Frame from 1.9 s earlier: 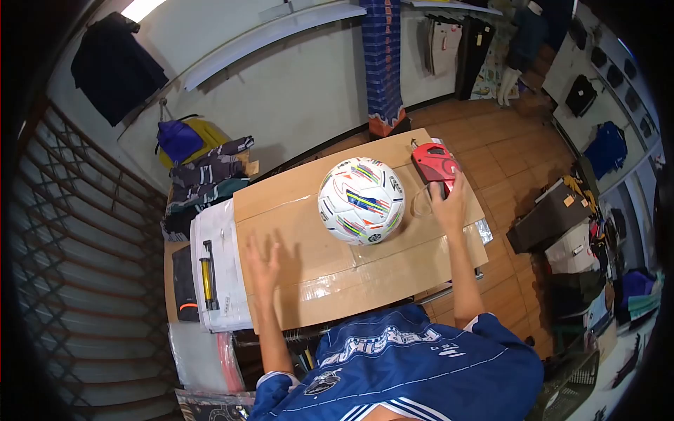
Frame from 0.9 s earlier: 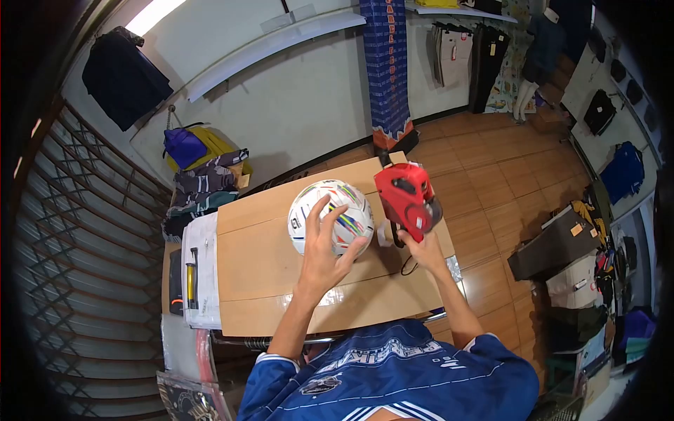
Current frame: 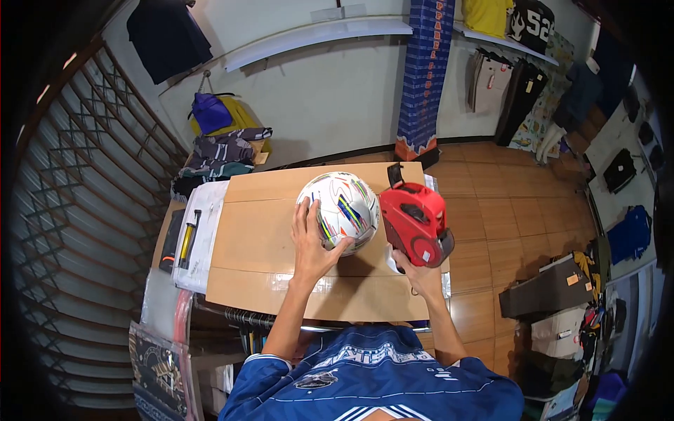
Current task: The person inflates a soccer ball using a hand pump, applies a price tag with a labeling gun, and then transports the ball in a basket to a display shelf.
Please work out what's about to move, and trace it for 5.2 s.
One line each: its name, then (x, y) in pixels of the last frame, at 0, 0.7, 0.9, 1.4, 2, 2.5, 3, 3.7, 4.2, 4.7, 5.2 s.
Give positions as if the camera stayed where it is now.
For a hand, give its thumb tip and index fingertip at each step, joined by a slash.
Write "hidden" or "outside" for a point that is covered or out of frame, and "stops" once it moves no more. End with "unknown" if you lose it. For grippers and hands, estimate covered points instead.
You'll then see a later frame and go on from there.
white soccer ball with multicolored stripes: (338, 214) (328, 216) (324, 217) (314, 230) (353, 250) (529, 362) outside outside outside outside outside
red price labeling gun: (415, 222) (405, 257) (416, 237) (407, 205) (384, 259) stops
left hand: (350, 240)/(316, 202) (336, 241)/(297, 206) (330, 243)/(287, 208) (313, 268)/(277, 222) (337, 298)/(309, 234) (516, 381)/(534, 333) outside/(549, 412) outside outside outside outside
right hand: (395, 254)/(402, 239) (397, 288)/(399, 280) (405, 265)/(410, 259) (405, 231)/(421, 230) (402, 259)/(401, 247) (535, 386)/(529, 376) outside outside outside outside outside

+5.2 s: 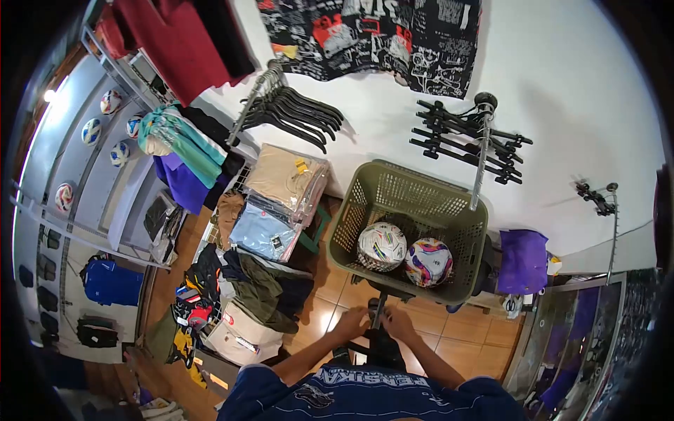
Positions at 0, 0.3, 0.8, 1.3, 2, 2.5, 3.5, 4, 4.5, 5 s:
white soccer ball with multicolored stripes: (381, 246) (374, 263) (359, 312) (340, 371) outside outside outside outside outside outside
green plastic basket cart: (409, 232) (402, 246) (387, 310) (363, 374) outside outside outside outside outside outside
white soccer ball with pink and purple swirls: (429, 262) (427, 266) (415, 303) (397, 355) (372, 413) outside outside outside outside outside
left hand: (370, 323)/(371, 313) (357, 354)/(356, 341) (343, 393)/(341, 378) outside/(322, 419) outside outside outside outside outside outside
right hand: (381, 318)/(384, 312) (366, 352)/(375, 339) (355, 386)/(364, 374) outside/(343, 419) outside outside outside outside outside outside

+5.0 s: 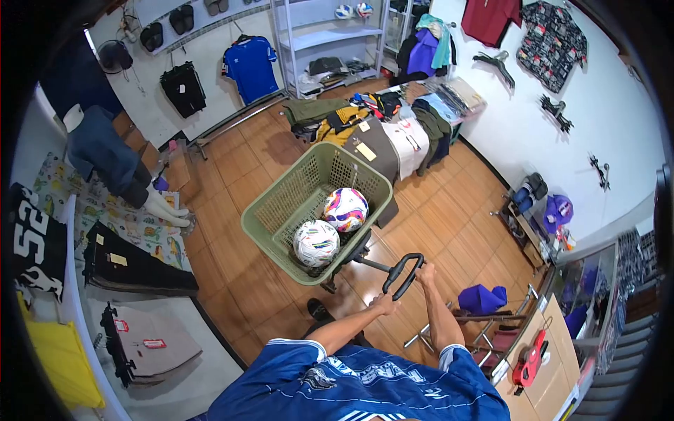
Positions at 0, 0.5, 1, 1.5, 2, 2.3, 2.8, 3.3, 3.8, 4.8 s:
white soccer ball with multicolored stripes: (316, 243) (273, 210) (236, 173) (215, 135) (213, 105) (220, 90) (243, 72) (271, 58) (300, 45) (343, 35)
green plastic basket cart: (317, 213) (277, 181) (242, 149) (223, 119) (223, 94) (231, 81) (255, 66) (283, 56) (313, 44) (356, 36)
white soccer ball with pink and purple swirls: (345, 209) (304, 182) (267, 151) (243, 123) (239, 101) (244, 89) (259, 77) (284, 67) (313, 55) (358, 46)
left hand: (400, 305)/(387, 285) (347, 264)/(337, 252) (291, 222)/(284, 214) (239, 182)/(237, 176) (210, 152)/(210, 147) (203, 130)/(204, 127) (209, 103)/(213, 100) (234, 82)/(239, 80) (268, 66)/(273, 65) (314, 50)/(317, 51)
right hand: (418, 269)/(421, 262) (367, 236)/(371, 228) (309, 197)/(313, 188) (260, 168)/(269, 164) (233, 145)/(239, 143) (226, 132)/(229, 131) (223, 112)/(226, 112) (241, 92)/(245, 92) (276, 75)/(279, 74) (327, 56)/(329, 59)

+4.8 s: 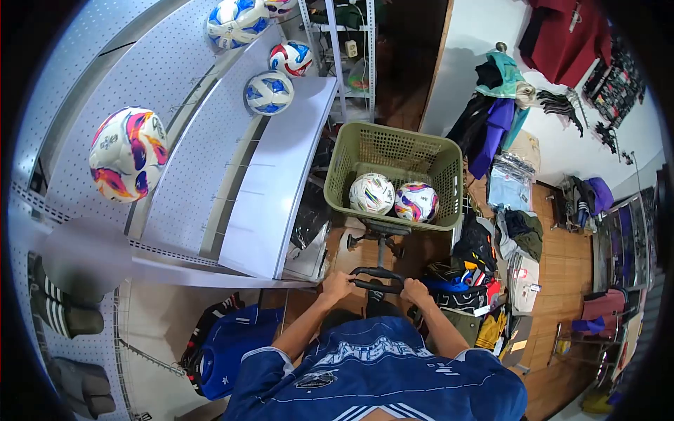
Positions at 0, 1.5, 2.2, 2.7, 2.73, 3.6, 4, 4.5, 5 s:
white soccer ball with multicolored stripes: (372, 195) (372, 177) (230, 184) (211, 209) stops
white soccer ball with pink and purple swirls: (416, 202) (414, 191) (414, 191) (414, 191) (414, 191) (414, 191) (413, 195) (384, 153) (258, 129)
left hand: (353, 285)/(354, 277) (355, 171)/(346, 175) (223, 203)/(204, 204) (198, 223)/(189, 228) (199, 223)/(189, 229) (396, 166)/(390, 172) (401, 187)/(390, 191) (379, 163)/(362, 159) (270, 141)/(235, 142)
right hand: (403, 291)/(406, 288) (391, 172)/(394, 180) (260, 167)/(256, 165) (230, 191)/(234, 190) (230, 191)/(234, 190) (439, 187)/(440, 190) (430, 187)/(434, 192) (408, 150)/(409, 151) (291, 115)/(282, 123)

